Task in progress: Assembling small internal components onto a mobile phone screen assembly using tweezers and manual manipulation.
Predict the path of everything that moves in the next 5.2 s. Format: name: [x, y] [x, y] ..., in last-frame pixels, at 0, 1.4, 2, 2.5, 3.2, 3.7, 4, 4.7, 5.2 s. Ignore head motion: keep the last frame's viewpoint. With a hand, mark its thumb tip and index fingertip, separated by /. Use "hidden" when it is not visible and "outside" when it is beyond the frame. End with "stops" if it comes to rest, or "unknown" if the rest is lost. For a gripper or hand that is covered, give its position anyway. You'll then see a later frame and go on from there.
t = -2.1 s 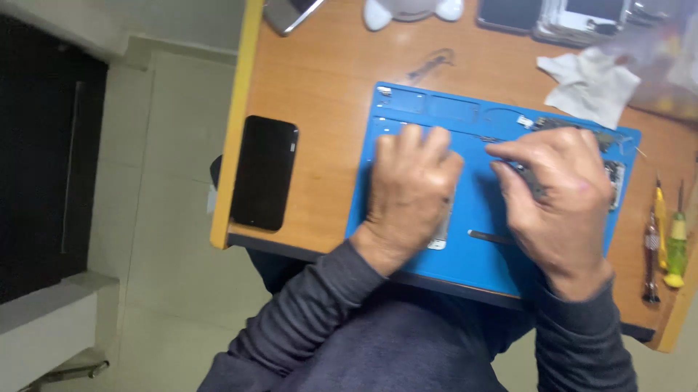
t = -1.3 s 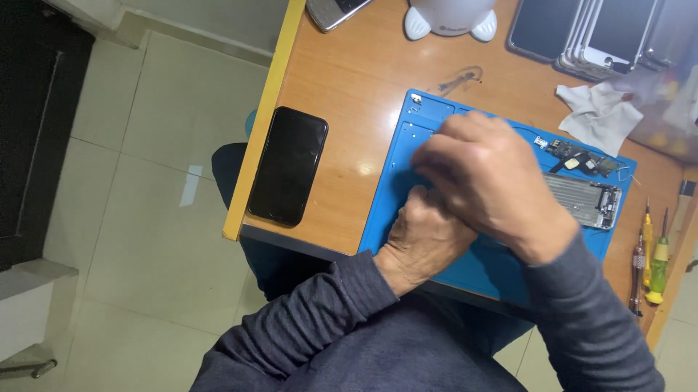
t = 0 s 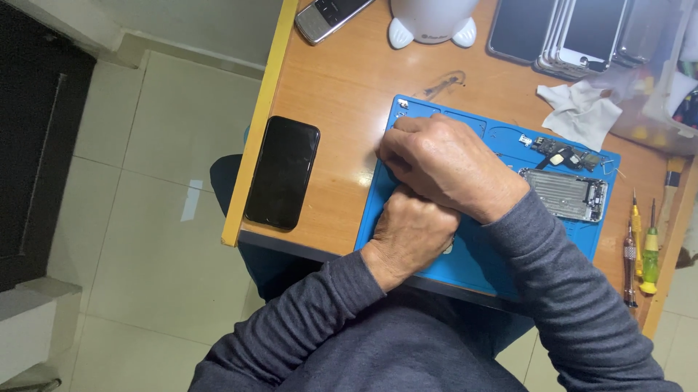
tiny metal phone component: hidden hidden [484, 183] [478, 188] [468, 170] stops
left hand: [439, 211]/[438, 230] [467, 167]/[463, 161] [465, 166]/[463, 161] stops
right hand: [397, 163]/[395, 162] [513, 188]/[513, 187] [487, 184]/[492, 188] [487, 188]/[491, 196] [474, 171]/[479, 175] stops

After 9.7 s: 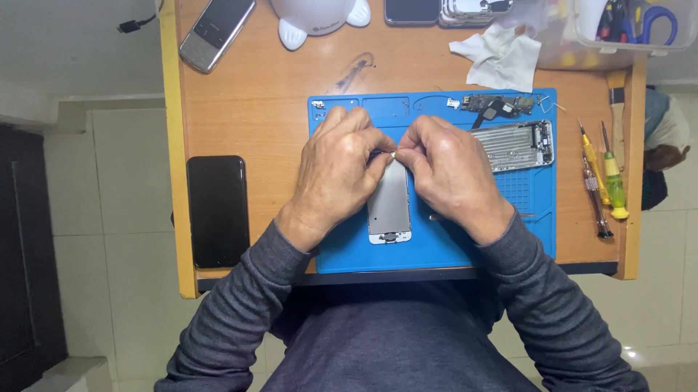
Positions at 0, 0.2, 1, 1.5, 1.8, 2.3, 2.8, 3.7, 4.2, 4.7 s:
tiny metal phone component: [394, 155] [395, 154] hidden hidden [400, 153] hidden hidden [393, 153] [401, 155] [408, 158]
right hand: [405, 147]/[404, 153] [404, 147]/[405, 155] [401, 154]/[404, 157] [406, 150]/[410, 157] [408, 153]/[411, 155] [401, 145]/[406, 158] [424, 151]/[420, 150] [404, 153]/[404, 152] [406, 143]/[414, 147] [411, 158]/[417, 157]

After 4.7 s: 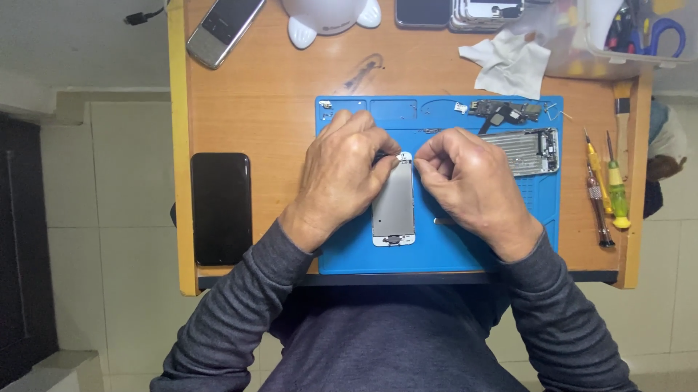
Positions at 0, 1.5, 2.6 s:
tiny metal phone component: [414, 161] [401, 156] [407, 158]

